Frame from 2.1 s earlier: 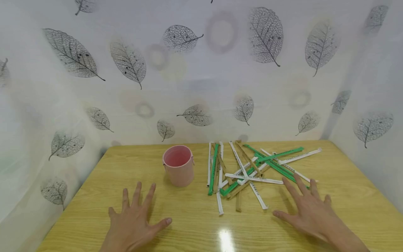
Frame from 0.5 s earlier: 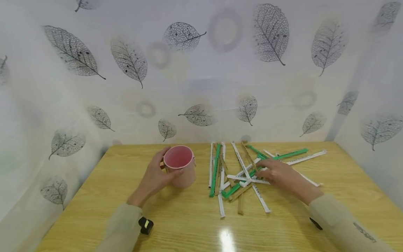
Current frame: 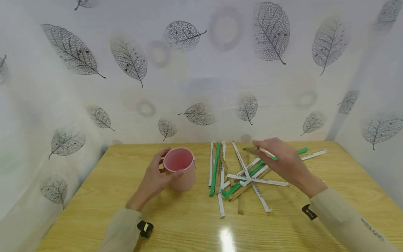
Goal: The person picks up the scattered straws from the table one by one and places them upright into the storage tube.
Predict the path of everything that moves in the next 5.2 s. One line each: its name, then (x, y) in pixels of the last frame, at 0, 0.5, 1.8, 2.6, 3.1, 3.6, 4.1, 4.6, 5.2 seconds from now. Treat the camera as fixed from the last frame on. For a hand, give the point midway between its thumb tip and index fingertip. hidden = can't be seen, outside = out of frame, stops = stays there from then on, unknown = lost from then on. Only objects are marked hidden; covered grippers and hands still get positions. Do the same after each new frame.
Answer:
brown wrapped straw: (252, 150) (242, 137) (196, 150) (178, 171) stops
white wrapped straw with a bent tip: (258, 181) (258, 181) (258, 181) (258, 181) (258, 181) (233, 177) (246, 165) (257, 161) (236, 138)
white printed wrapped straw: (241, 162) (241, 162) (241, 162) (241, 162) (241, 162) (241, 162) (237, 149) (244, 157) (244, 157)
right hand: (255, 150) (247, 121) (192, 138) (203, 144) (229, 162) (230, 179) (233, 163) (247, 141) (235, 119)

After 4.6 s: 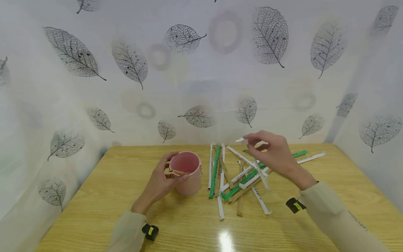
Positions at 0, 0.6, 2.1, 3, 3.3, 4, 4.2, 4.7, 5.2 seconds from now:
white wrapped straw with a bent tip: (256, 163) (236, 140) (197, 156) (179, 155) stops
white printed wrapped straw: (256, 178) (256, 178) (256, 178) (256, 178) (256, 178) (246, 184) (243, 182) (256, 154) (258, 158)
right hand: (246, 143) (234, 120) (194, 145) (222, 161) (242, 183) (243, 186) (242, 183) (254, 153) (259, 142)

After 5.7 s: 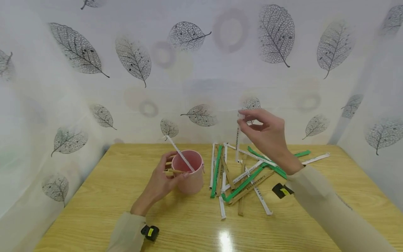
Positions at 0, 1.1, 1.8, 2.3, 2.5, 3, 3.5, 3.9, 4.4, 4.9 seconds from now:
white printed wrapped straw: (239, 138) (198, 150) stops
green wrapped straw: (245, 183) (245, 183) (245, 183) (245, 183) (245, 183) (236, 199) (243, 175) (245, 167) (218, 144) (203, 138)
right hand: (240, 119) (195, 132) (200, 145) (223, 167) (226, 190) (227, 199) (230, 171) (239, 149) (223, 126) (210, 120)

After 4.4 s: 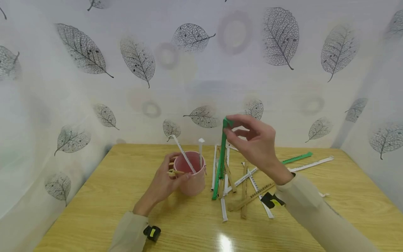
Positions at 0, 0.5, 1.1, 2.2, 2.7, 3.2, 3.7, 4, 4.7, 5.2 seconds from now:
green wrapped straw: (223, 146) (207, 139) (203, 152) (189, 150) stops
brown wrapped straw: (254, 195) (254, 195) (254, 195) (254, 195) (240, 205) (239, 206) (247, 187) (248, 180) (244, 166) (225, 149)
right hand: (226, 128) (214, 121) (203, 141) (234, 191) (240, 207) (240, 209) (238, 190) (240, 182) (240, 154) (226, 133)

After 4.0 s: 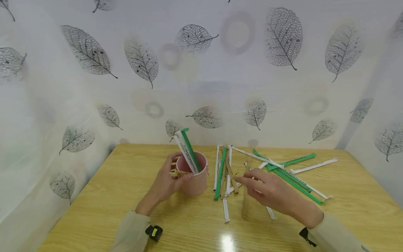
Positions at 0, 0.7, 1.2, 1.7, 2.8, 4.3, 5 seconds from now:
brown wrapped straw: (250, 180) (246, 166) (227, 149) (210, 135) (198, 148) stops
right hand: (242, 182) (242, 154) (229, 133) (215, 118) (197, 135) (235, 183) (235, 190)

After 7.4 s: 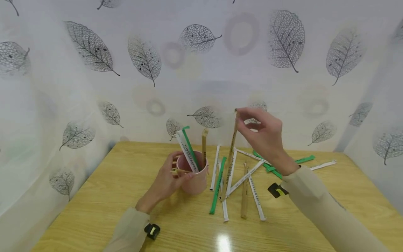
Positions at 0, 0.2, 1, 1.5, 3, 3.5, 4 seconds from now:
brown wrapped straw: (232, 143) (225, 135) (207, 140) (204, 151) (202, 160) stops
brown wrapped straw: (244, 191) (244, 191) (244, 191) (244, 191) (244, 191) (247, 187) (252, 175)
right hand: (238, 117) (231, 110) (210, 120) (205, 137) (244, 194) (244, 207) (243, 187)

